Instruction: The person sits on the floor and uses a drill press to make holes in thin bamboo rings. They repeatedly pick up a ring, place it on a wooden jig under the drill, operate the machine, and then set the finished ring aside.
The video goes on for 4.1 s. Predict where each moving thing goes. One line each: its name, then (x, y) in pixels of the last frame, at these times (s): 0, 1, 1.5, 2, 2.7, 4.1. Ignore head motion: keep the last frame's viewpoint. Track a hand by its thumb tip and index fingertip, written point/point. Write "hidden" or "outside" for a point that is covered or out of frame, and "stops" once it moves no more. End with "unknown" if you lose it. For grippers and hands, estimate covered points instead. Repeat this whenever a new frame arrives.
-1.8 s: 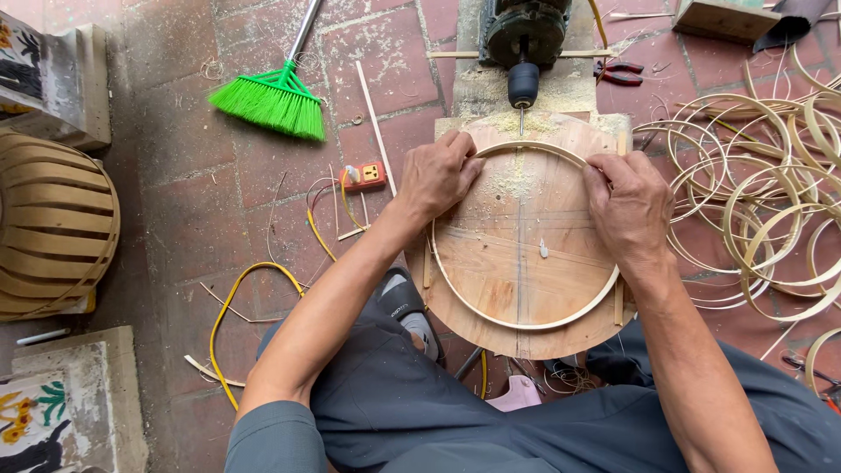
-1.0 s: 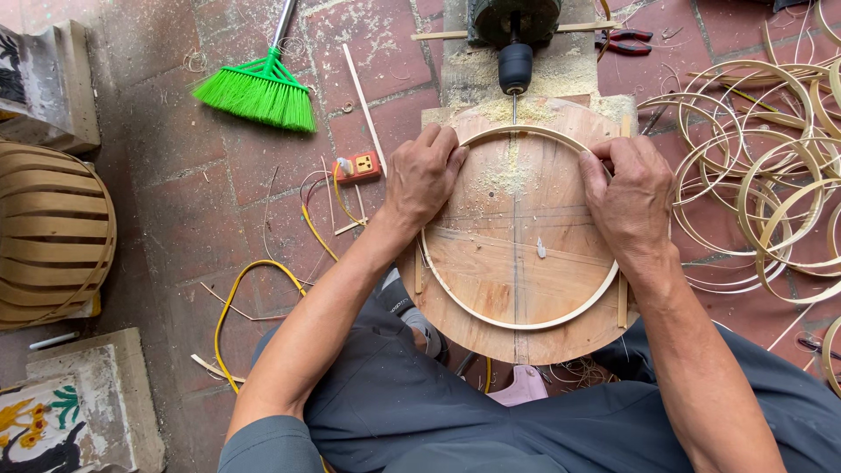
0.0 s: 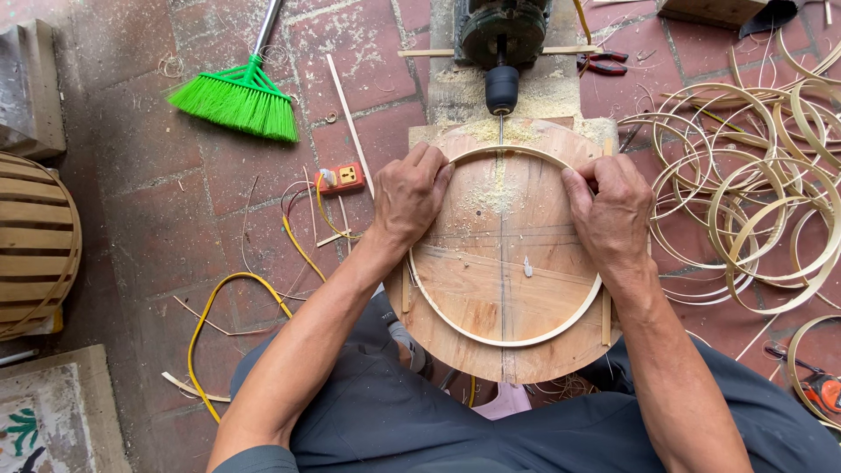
thin bamboo ring: (506, 246) (512, 260) (519, 232) (506, 236) (505, 244) (511, 264)
left hand: (452, 166)/(439, 168) (432, 199)/(422, 191) (465, 175)/(450, 159) (457, 165)/(444, 159) (455, 166)/(443, 162) (434, 198)/(429, 184)
right hand: (567, 172)/(582, 178) (597, 248)/(616, 236) (593, 182)/(599, 167) (578, 177)/(584, 175) (576, 180)/(586, 183) (587, 242)/(606, 228)

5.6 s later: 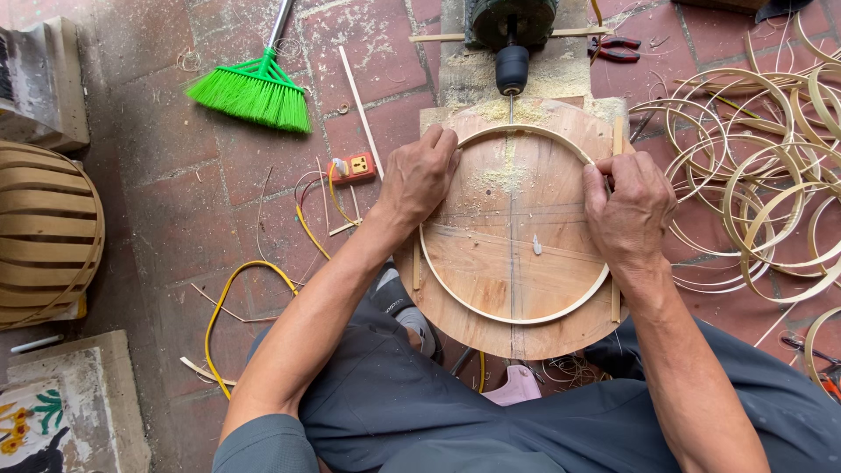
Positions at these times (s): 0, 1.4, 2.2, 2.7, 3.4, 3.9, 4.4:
thin bamboo ring: (515, 223) (512, 206) (671, 367) (671, 367) (671, 367) (671, 367) hidden
thin bamboo ring: hidden hidden hidden hidden (654, 428) outside (574, 266)
left hand: (460, 152)/(448, 147) (454, 135)/(470, 116) (338, 137)/(339, 120) (379, 149)/(380, 137) (384, 161)/(390, 142) (353, 138)/(357, 134) (476, 187)/(491, 171)
right hand: (588, 168)/(598, 175) (585, 147)/(595, 156) (722, 340)/(764, 344) (680, 406)/(722, 400) (640, 459)/(649, 451) outside (684, 210)/(688, 194)

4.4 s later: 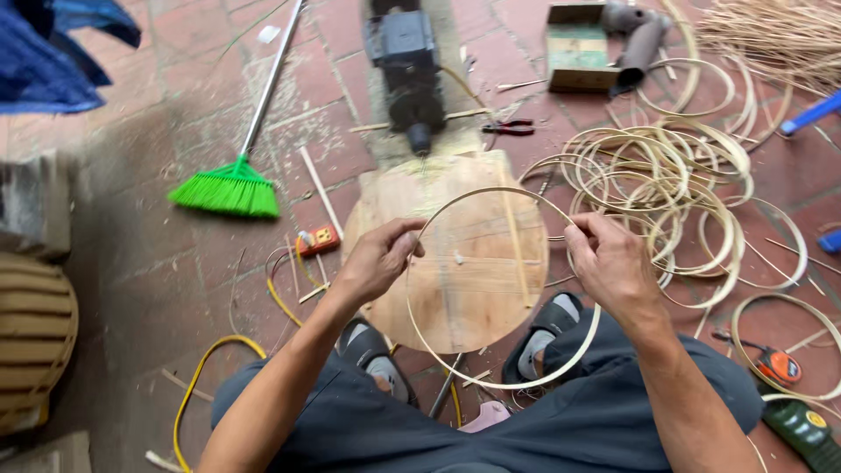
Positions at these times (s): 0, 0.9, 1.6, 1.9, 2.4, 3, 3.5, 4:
thin bamboo ring: (503, 288) (459, 267) stops
left hand: (413, 234)/(425, 222) (409, 209)/(405, 200) (424, 198)/(412, 196) (424, 197)/(412, 197) (421, 195)/(411, 195) (423, 191)/(413, 193) stops
right hand: (572, 229)/(574, 218) (471, 196)/(481, 192) stops

